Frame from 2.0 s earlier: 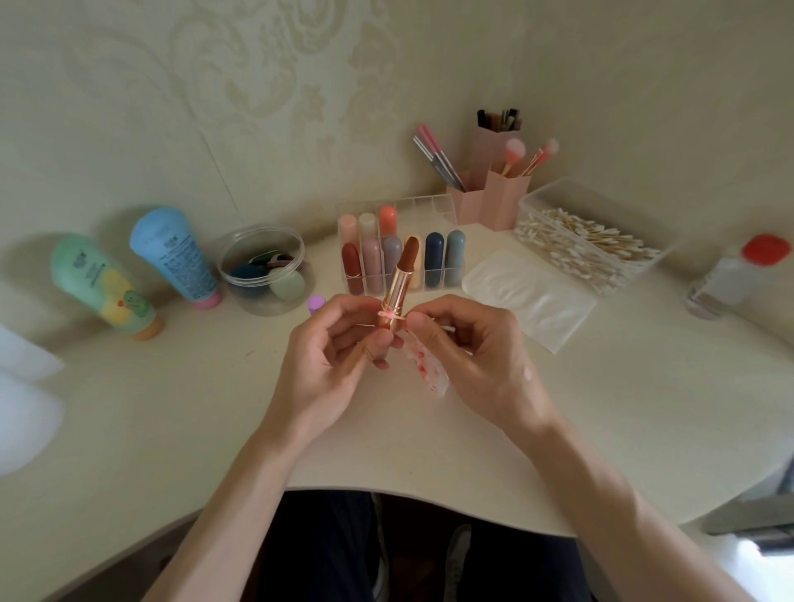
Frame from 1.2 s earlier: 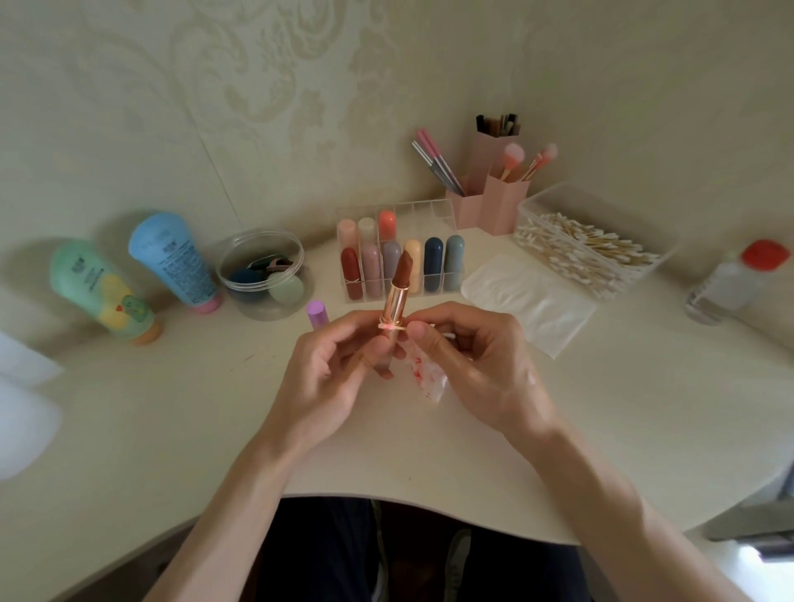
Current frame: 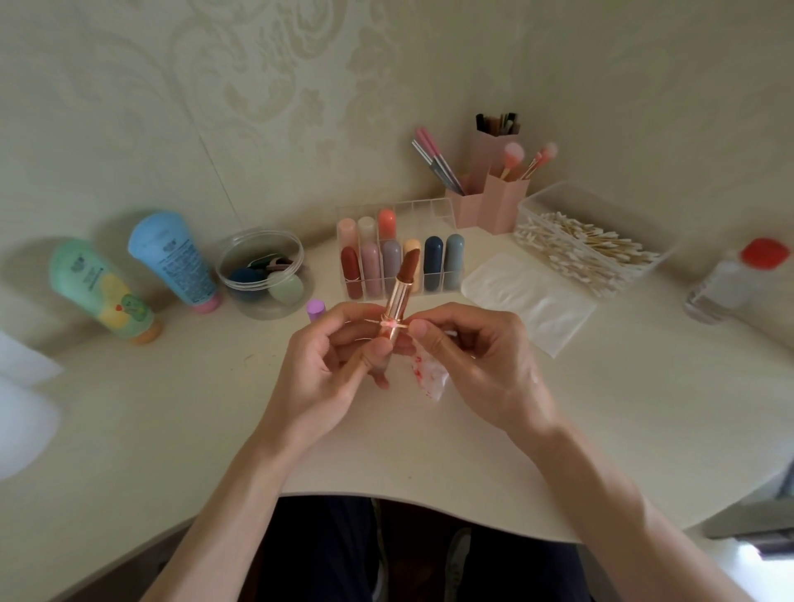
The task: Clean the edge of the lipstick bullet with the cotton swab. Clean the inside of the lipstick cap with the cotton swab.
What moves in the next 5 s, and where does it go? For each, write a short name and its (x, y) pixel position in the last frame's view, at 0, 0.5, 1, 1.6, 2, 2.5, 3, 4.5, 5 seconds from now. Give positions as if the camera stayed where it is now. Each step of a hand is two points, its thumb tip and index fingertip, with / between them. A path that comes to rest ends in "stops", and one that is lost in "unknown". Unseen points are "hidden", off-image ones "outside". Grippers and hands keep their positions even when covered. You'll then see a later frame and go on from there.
rose-gold lipstick tube: (397, 305) (390, 314) (397, 310) (391, 309) (394, 313) (383, 310) (394, 317) (388, 314) (385, 323)
lipstick-stained cotton swab: (417, 326) (413, 333) (419, 330) (416, 333) (416, 331) (431, 320) (507, 296) (526, 317) (526, 317)
left hand: (388, 340)/(392, 315) (387, 340)/(400, 325) (397, 353)/(390, 322) (403, 351)/(406, 327) (388, 339)/(401, 322) (384, 338)/(403, 323) (395, 343)/(398, 324) (373, 305)/(376, 289) (381, 314)/(365, 313)
right hand: (417, 328)/(407, 328) (414, 329)/(403, 327) (416, 325)/(404, 324) (413, 326)/(401, 320) (416, 326)/(403, 322) (428, 321)/(417, 322) (502, 294)/(495, 296) (417, 329)/(398, 319) (410, 333)/(394, 313)

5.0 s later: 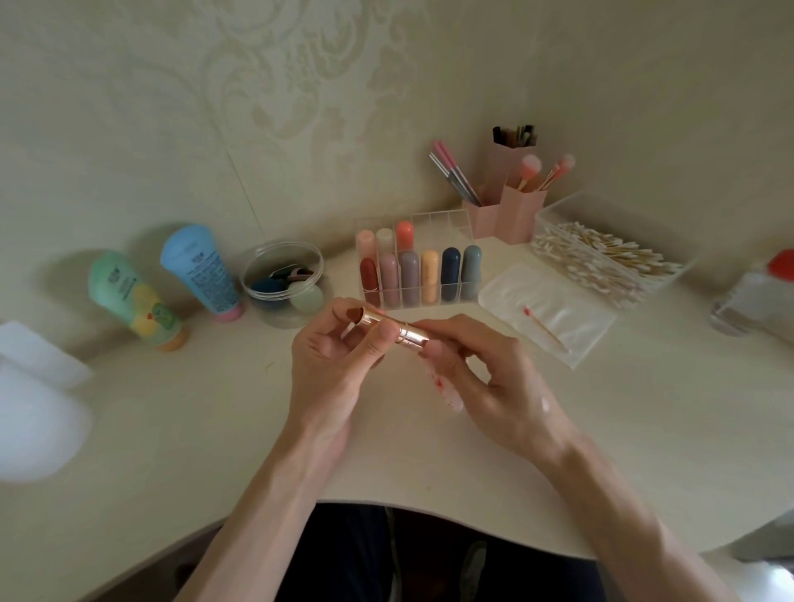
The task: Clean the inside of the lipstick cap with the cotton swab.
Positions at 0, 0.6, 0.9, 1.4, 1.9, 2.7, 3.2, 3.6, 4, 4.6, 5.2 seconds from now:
rose-gold lipstick tube: (407, 335) (426, 327) (433, 325) (457, 317) (466, 305) stops
purple metallic lipstick cap: (340, 327) (340, 327) (340, 327) (336, 322) (362, 329) (382, 345) (378, 340) (376, 345) (381, 350) (382, 353) (378, 346)
lipstick-stained cotton swab: (545, 329) (545, 329) (545, 329) hidden hidden (545, 312) (423, 345) (418, 356) (417, 351) (418, 349) (439, 349)
left hand: (402, 325)/(385, 323) (396, 335)/(383, 317) (326, 321)/(332, 321) (350, 327)/(340, 303) (369, 330)/(357, 319) (376, 341)/(376, 338) (361, 325)/(379, 331) (363, 333)/(377, 335) (373, 341)/(382, 340) (375, 344)/(386, 342) (374, 340)/(379, 334)
right hand: (429, 344)/(413, 324) (438, 349)/(443, 327) (450, 347)/(453, 324) (469, 336)/(473, 311) (461, 325)/(469, 312) (553, 315)/(557, 316) (429, 344)/(425, 342) (424, 351)/(422, 354) (427, 347)/(425, 352) (431, 339)/(436, 352) (445, 342)/(439, 353)

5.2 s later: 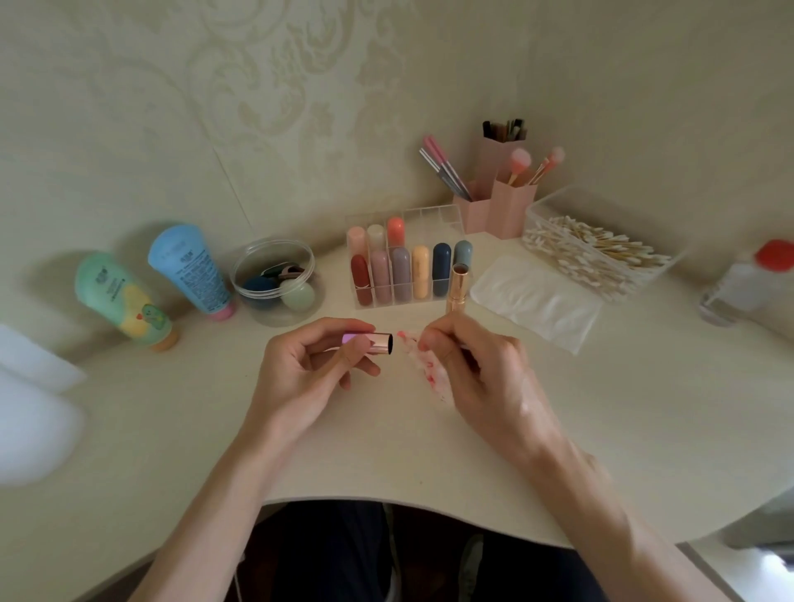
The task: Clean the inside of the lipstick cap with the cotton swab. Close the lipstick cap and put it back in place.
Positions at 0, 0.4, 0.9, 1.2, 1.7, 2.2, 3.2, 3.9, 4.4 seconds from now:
rose-gold lipstick tube: (458, 295) (458, 295) (458, 295) (455, 300) (431, 311) (426, 318) (458, 293) (422, 212) (423, 228)
purple metallic lipstick cap: (368, 343) (356, 323) (357, 315) (361, 315) (376, 314) (388, 306) (427, 267) (414, 187) (415, 203)
lipstick-stained cotton swab: (428, 344) (545, 312) (547, 317) (548, 320) (549, 326) (549, 326) hidden hidden hidden
left hand: (364, 337)/(370, 331) (356, 327)/(364, 307) (365, 333)/(381, 316) (393, 325)/(383, 332) (373, 317)/(388, 288) (389, 315)/(383, 292) (434, 280)/(425, 249) (424, 192)/(422, 167) (426, 211)/(423, 177)
right hand: (436, 337)/(430, 349) (539, 309)/(543, 307) (503, 321)/(496, 300) (444, 320)/(454, 311) (447, 327)/(444, 303) (434, 331)/(442, 301) (446, 316)/(459, 292) (483, 322)/(503, 277) (478, 326)/(498, 284)

